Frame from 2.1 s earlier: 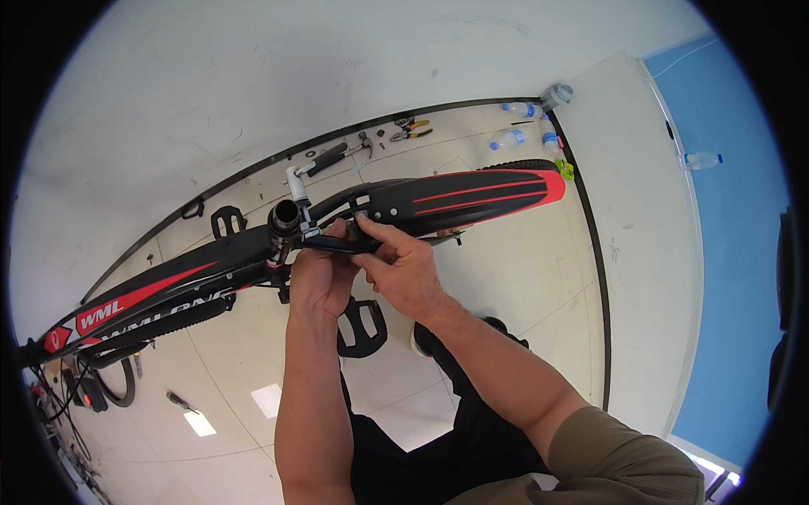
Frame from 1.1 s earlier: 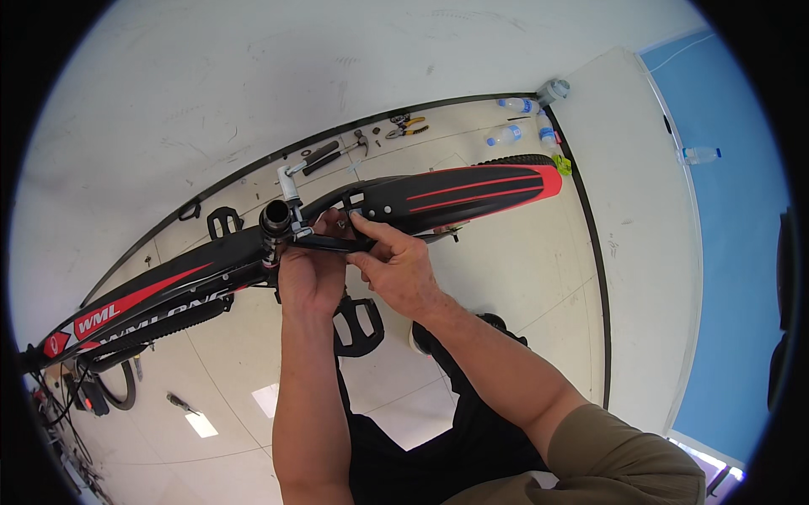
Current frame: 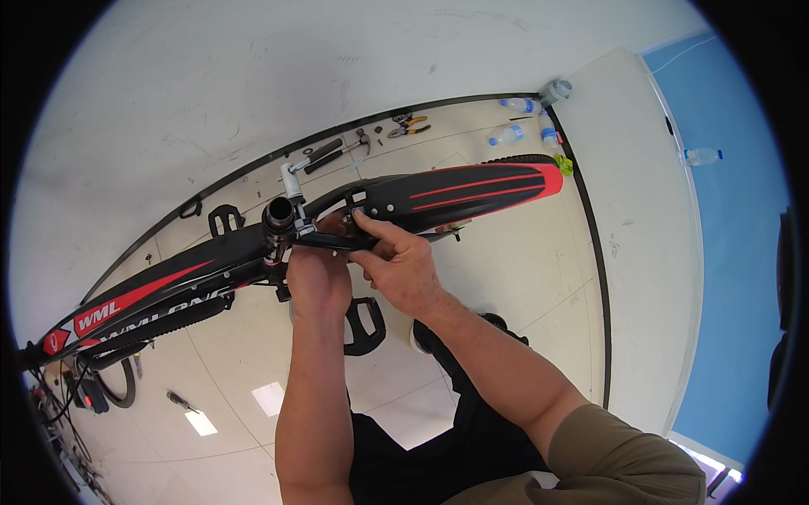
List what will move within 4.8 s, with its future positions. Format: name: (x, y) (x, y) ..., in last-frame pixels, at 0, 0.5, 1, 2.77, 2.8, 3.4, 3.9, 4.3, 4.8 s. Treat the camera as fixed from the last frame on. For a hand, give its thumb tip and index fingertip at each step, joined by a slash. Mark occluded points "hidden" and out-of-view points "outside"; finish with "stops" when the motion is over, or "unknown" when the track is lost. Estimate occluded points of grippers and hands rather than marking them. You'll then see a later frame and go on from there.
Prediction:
left hand: (307, 223)/(322, 210) (316, 218)/(328, 201) (316, 215)/(332, 201) (333, 216)/(340, 204) (334, 216)/(341, 203) (341, 220)/(345, 213) (335, 218)/(338, 216) (330, 221)/(337, 214) (340, 219)/(342, 214)
right hand: (356, 257)/(356, 214) (356, 256)/(356, 213) (357, 257)/(356, 216) (428, 339)/(339, 262) (436, 359)/(338, 304) (437, 406)/(323, 379) (405, 232)/(408, 228) (406, 213)/(414, 215) (396, 225)/(406, 200)

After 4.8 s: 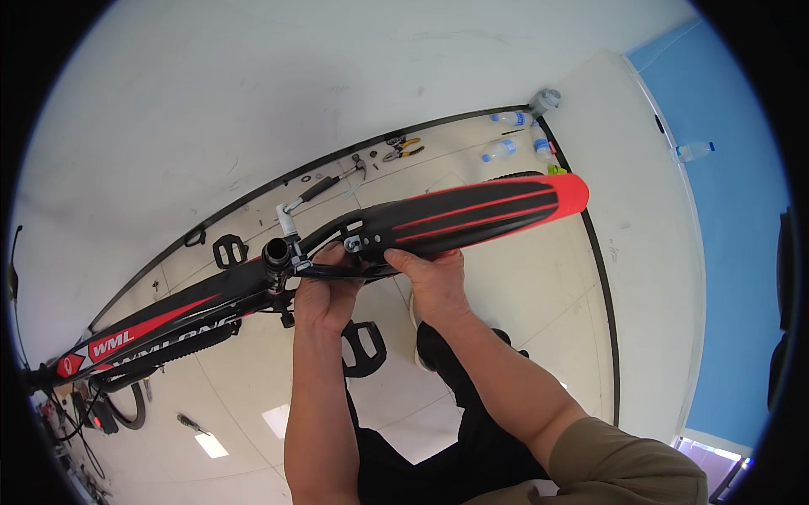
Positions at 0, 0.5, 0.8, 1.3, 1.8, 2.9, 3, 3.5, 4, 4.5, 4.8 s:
right hand: (391, 251)/(399, 227) (396, 255)/(403, 236) (398, 257)/(402, 239) (396, 255)/(403, 241) (405, 254)/(412, 238) (378, 251)/(370, 270) (374, 243)/(365, 263) (362, 243)/(363, 260) stops

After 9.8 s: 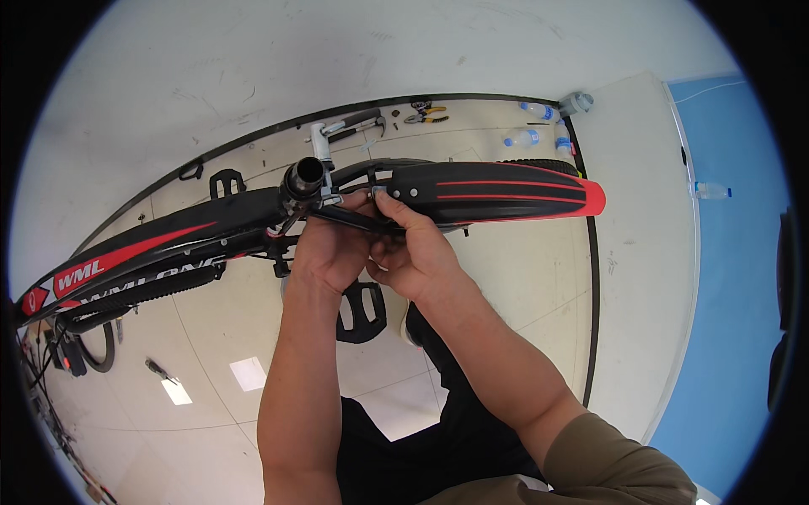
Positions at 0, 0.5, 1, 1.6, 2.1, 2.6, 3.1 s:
right hand: (384, 192)/(387, 216) (383, 192)/(385, 216) (384, 192)/(383, 214) (379, 198)/(373, 220) (400, 242)/(396, 254) (379, 237)/(386, 192) (385, 224)/(384, 195)

